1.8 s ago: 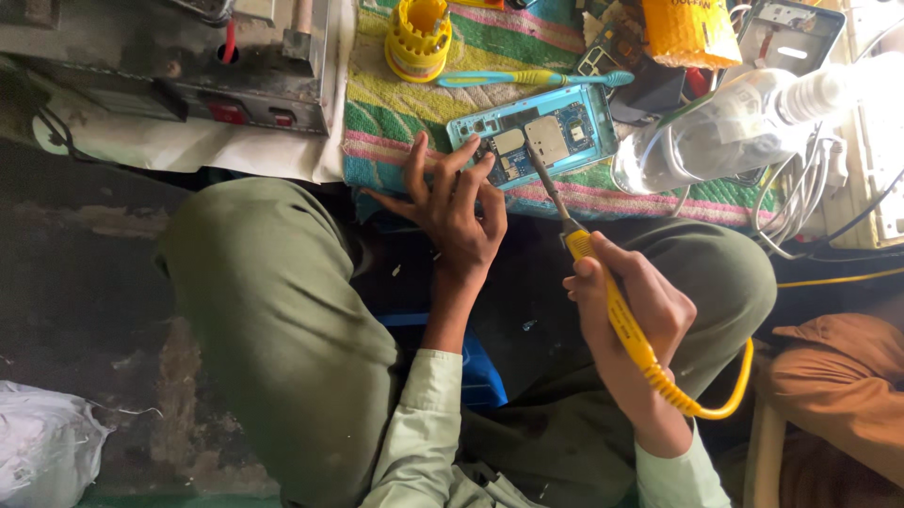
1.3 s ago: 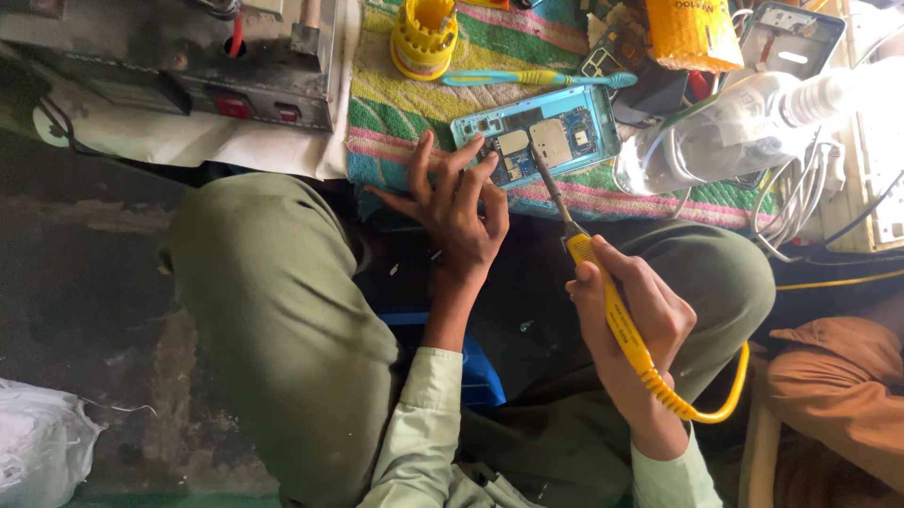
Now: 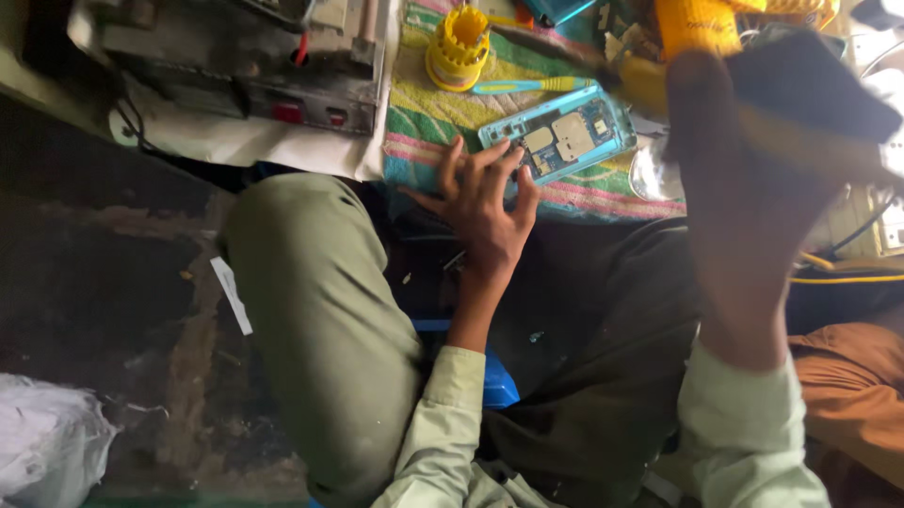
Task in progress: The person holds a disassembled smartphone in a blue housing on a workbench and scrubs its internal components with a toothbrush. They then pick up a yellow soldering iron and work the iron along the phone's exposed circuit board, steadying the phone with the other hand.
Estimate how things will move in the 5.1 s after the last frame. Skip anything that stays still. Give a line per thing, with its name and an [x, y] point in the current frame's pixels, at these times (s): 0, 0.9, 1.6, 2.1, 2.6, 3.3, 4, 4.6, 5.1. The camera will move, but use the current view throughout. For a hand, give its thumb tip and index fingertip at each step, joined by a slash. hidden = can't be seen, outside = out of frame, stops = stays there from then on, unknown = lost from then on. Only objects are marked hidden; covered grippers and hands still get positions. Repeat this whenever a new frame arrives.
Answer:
yellow soldering iron: [734, 120] [604, 2] [680, 256] [657, 277] [653, 267] [626, 284] [605, 296] [658, 285] [721, 210]
left hand: [523, 171]/[520, 156] [523, 171]/[519, 155] [510, 169]/[510, 136] [523, 166]/[516, 140] [527, 167]/[520, 142] [527, 162]/[517, 142] [531, 164]/[521, 142] stops
right hand: [684, 94]/[694, 98] outside/[598, 1] [649, 245]/[656, 214] [624, 269]/[636, 229] [623, 258]/[634, 218] [596, 268]/[608, 237] [586, 277]/[586, 251] [627, 270]/[637, 238] [685, 190]/[676, 180]

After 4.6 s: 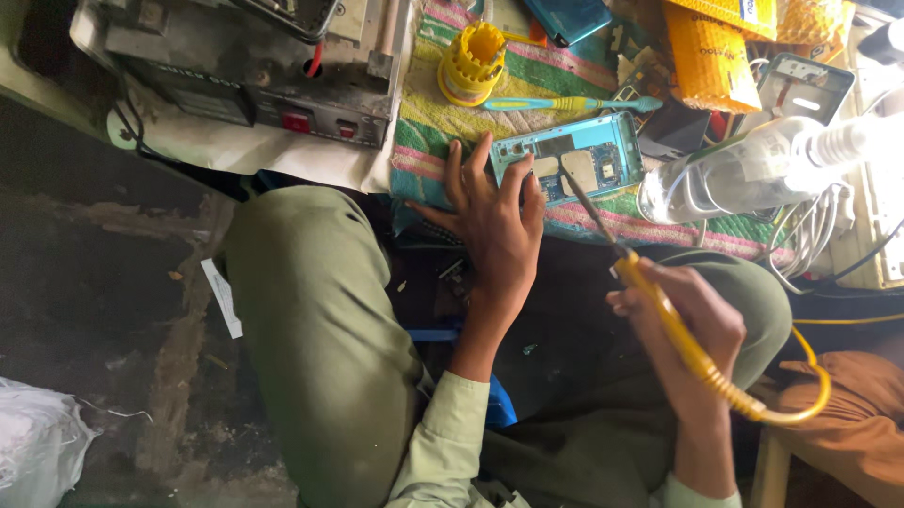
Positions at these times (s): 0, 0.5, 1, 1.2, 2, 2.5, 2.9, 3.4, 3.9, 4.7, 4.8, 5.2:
yellow soldering iron: [661, 310] [726, 239] [716, 248] [712, 251] [711, 250] [705, 264] [659, 298] [696, 273] [667, 293] [729, 300] [729, 297] [712, 275]
left hand: [534, 183]/[530, 163] [534, 179]/[533, 160] [535, 181]/[521, 160] [535, 181]/[520, 161] [537, 182]/[525, 163] [535, 183]/[523, 165] [531, 184]/[523, 164] [529, 183]/[522, 165] [523, 185]/[525, 165] [536, 182]/[521, 161] [552, 187]/[521, 160] [564, 206]/[530, 157]
right hand: [630, 294]/[641, 262] [691, 217]/[682, 206] [684, 227]/[671, 213] [680, 227]/[667, 215] [681, 226]/[672, 214] [667, 236]/[662, 226] [626, 286]/[630, 254] [678, 240]/[648, 232] [629, 282]/[626, 248] [716, 258]/[700, 261] [714, 253]/[699, 256] [691, 236]/[684, 227]

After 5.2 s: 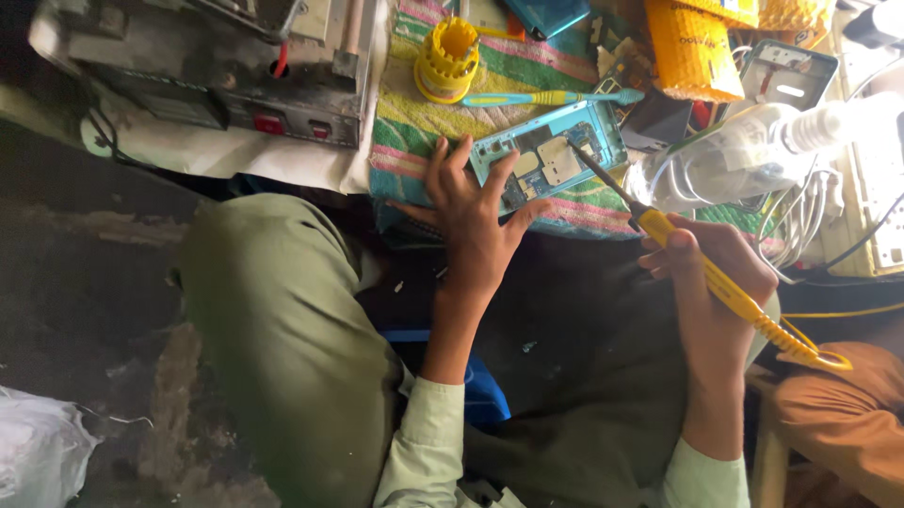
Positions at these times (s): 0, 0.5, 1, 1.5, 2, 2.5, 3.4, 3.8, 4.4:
yellow soldering iron: [699, 267] [705, 271] [716, 282] [724, 288] [721, 285] [702, 272] [701, 281] [697, 285] [685, 270]
left hand: [551, 201]/[515, 153] [547, 197]/[513, 154] [543, 196]/[510, 156] [543, 194]/[508, 154] [543, 195]/[509, 154] [545, 200]/[514, 160] [525, 185]/[509, 150] [519, 178]/[500, 149] [555, 193]/[516, 150]
right hand: [676, 228]/[670, 219] [685, 239]/[679, 228] [696, 251]/[687, 248] [702, 256]/[690, 254] [700, 254]/[687, 253] [678, 237]/[673, 228] [679, 245]/[678, 236] [672, 250]/[674, 242] [655, 239]/[663, 224]

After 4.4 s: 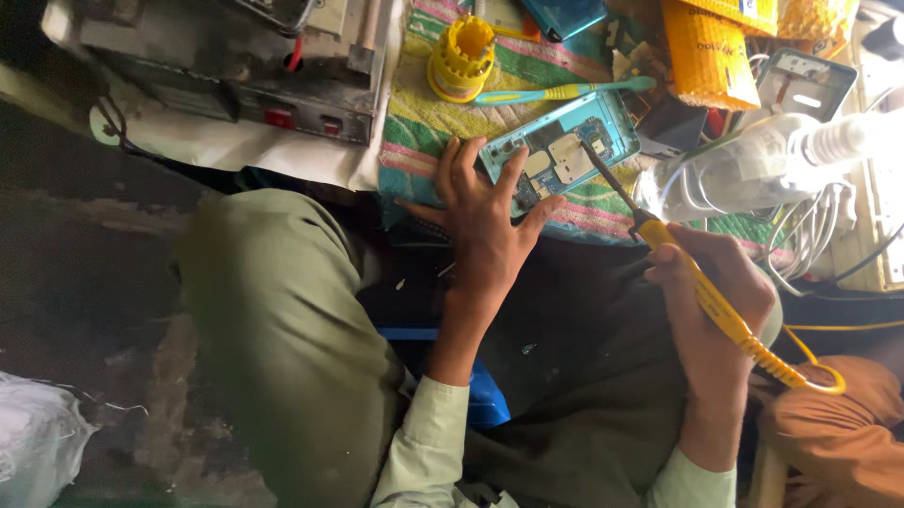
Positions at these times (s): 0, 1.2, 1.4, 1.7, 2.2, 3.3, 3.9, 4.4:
yellow soldering iron: [692, 278] [715, 294] [717, 292] [731, 229] [753, 244] [759, 240] [709, 266] [694, 285]
left hand: [563, 196]/[525, 151] [551, 192]/[516, 156] [552, 193]/[518, 156] [559, 191]/[518, 147] [541, 184]/[496, 137] [539, 186]/[526, 154] stops
right hand: [664, 246]/[672, 231] [705, 258]/[690, 248] [694, 252]/[689, 243] [678, 215]/[700, 193] [711, 220]/[718, 219] [703, 216]/[718, 203] [660, 235]/[679, 229] [648, 246]/[668, 240]

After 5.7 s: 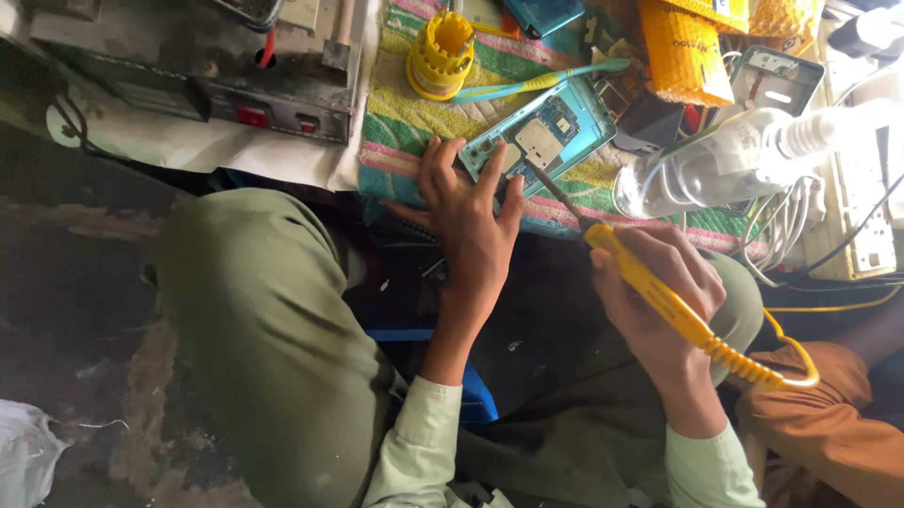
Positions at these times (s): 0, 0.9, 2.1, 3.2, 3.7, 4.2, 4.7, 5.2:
yellow soldering iron: [643, 279] [639, 293] [652, 289] [641, 283] [636, 284] [626, 276] [620, 291] [616, 291]
right hand: [599, 247]/[622, 233] [597, 257]/[617, 243] [613, 255]/[635, 246] [596, 252]/[619, 236] [595, 254]/[619, 239] [579, 256]/[605, 228] [583, 263]/[590, 243] [583, 262]/[591, 243]

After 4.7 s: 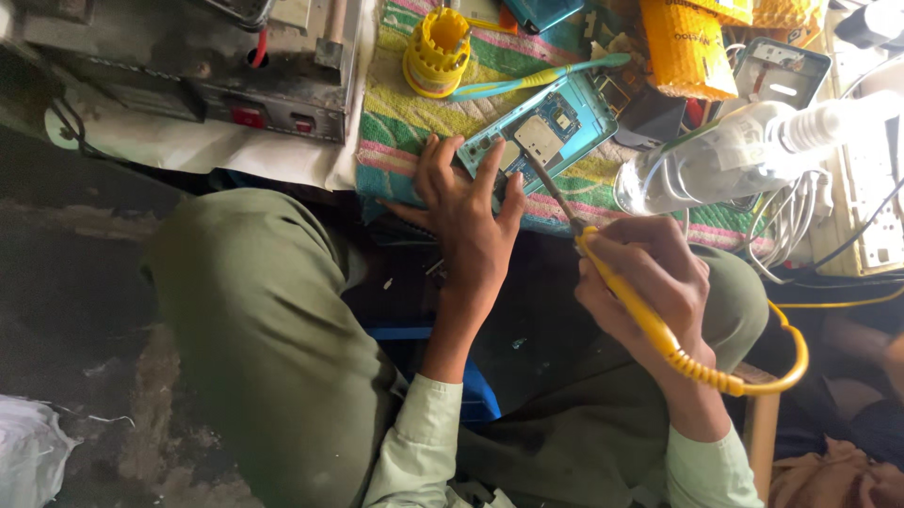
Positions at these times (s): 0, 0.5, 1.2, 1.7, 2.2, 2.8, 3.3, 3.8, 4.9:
yellow soldering iron: [621, 288] [617, 288] [645, 275] [642, 280] [613, 302] [677, 270] [700, 255] [717, 238] [689, 236]
left hand: [520, 179]/[503, 145] [518, 178]/[503, 147] [520, 178]/[505, 148] [520, 178]/[505, 148] [520, 179]/[505, 149] [522, 177]/[507, 147] [524, 179]/[508, 149] [524, 178]/[509, 149] [501, 183]/[494, 151]
right hand: [584, 260]/[591, 240] [584, 259]/[591, 240] [612, 240]/[625, 225] [606, 242]/[618, 227] [590, 259]/[603, 242] [638, 231]/[646, 225] [675, 217]/[663, 210] [703, 201]/[673, 199] [659, 200]/[638, 203]

